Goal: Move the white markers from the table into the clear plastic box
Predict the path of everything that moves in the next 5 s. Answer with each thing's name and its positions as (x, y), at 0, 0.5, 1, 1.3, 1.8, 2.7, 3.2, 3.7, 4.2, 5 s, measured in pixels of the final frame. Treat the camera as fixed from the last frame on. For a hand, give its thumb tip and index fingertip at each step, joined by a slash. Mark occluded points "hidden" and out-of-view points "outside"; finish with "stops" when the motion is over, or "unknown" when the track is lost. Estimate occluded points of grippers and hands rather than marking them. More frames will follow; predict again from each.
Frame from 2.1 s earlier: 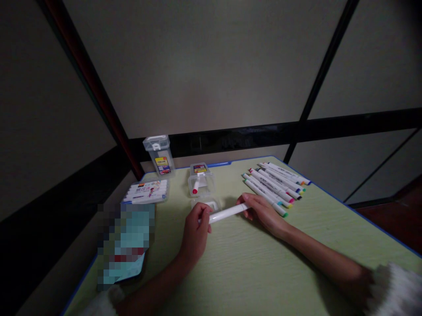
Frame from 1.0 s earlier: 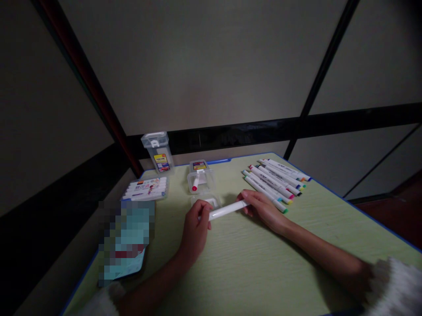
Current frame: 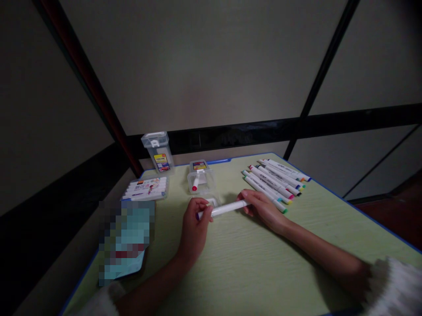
left hand: (211, 206)/(208, 207) (215, 209)/(210, 207) (213, 206)/(214, 214) (213, 207)/(215, 217) (214, 207)/(216, 218) stops

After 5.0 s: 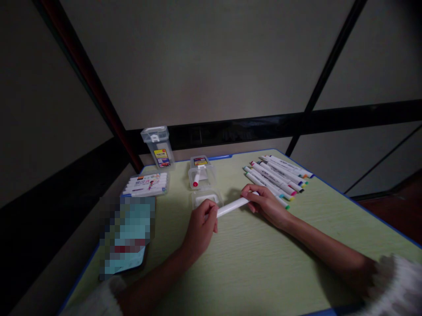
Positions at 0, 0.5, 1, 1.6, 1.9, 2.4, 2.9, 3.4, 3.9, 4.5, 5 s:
left hand: (218, 206)/(218, 216) (218, 206)/(218, 216) (218, 206)/(218, 217) (218, 206)/(218, 217) (213, 202)/(218, 214) (218, 205)/(217, 209) (220, 209)/(218, 207) (220, 207)/(219, 214) (217, 202)/(220, 212) (212, 200)/(218, 210) (211, 198)/(218, 211)

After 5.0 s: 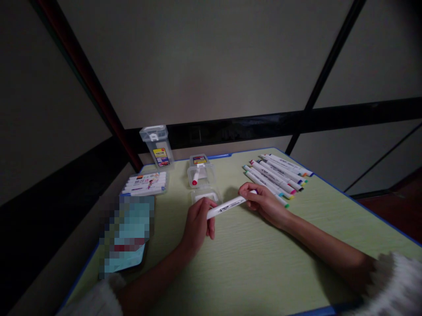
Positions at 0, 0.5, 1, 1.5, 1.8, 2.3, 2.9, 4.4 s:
left hand: (211, 197)/(218, 210) (211, 199)/(217, 211) (211, 200)/(216, 211) (217, 202)/(218, 211) (221, 206)/(220, 209) (220, 205)/(221, 211) (218, 201)/(221, 212) (227, 212)/(225, 216)

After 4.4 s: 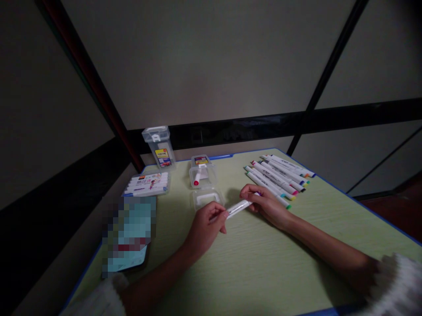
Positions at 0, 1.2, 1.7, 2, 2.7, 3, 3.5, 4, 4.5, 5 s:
left hand: (228, 213)/(226, 216) (218, 200)/(227, 212) (221, 204)/(224, 212) (223, 205)/(223, 212) (224, 209)/(223, 210) (225, 209)/(223, 213) (217, 201)/(221, 211) (218, 204)/(221, 213) (220, 205)/(222, 214) (224, 210)/(225, 220)
right hand: (240, 196)/(244, 200) (239, 193)/(244, 203) (240, 192)/(244, 202) (240, 192)/(245, 202) (241, 194)/(246, 201) (242, 187)/(244, 202) (239, 194)/(245, 201) (242, 188)/(243, 201) (241, 192)/(244, 201) (240, 196)/(243, 201)

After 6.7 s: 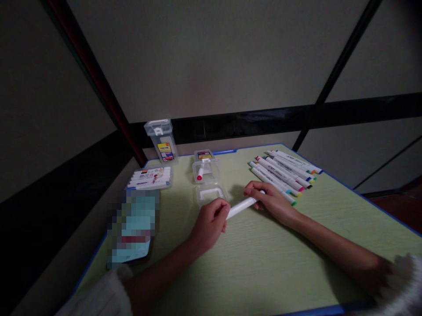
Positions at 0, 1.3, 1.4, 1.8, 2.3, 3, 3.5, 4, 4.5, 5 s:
left hand: (230, 207)/(230, 215) (231, 208)/(231, 217) (231, 208)/(231, 216) (231, 208)/(231, 216) (231, 209)/(231, 217) (231, 209)/(232, 218) (231, 209)/(232, 217) (231, 209)/(231, 217) (231, 210)/(231, 209) (232, 211)/(226, 207)

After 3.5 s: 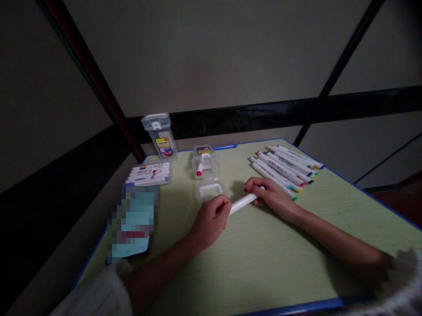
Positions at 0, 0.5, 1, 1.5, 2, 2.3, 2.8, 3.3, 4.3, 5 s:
white marker with purple ends: (241, 204) (241, 203) (238, 202) (236, 201) (242, 196) (241, 197) stops
left hand: (231, 205)/(231, 213) (231, 205)/(231, 213) (231, 206)/(231, 205) (232, 207)/(226, 202) (230, 198)/(233, 202) (226, 193)/(232, 203) (221, 190)/(228, 203) (221, 190)/(226, 198) (229, 200)/(232, 195) (218, 187)/(229, 199)
right hand: (244, 188)/(247, 195) (244, 189)/(247, 195) (245, 186)/(247, 195) (243, 187)/(249, 197) (249, 178)/(252, 186) (250, 175)/(252, 188) (248, 177)/(251, 188) (248, 178)/(255, 191) (250, 178)/(255, 188) (254, 173)/(250, 190)

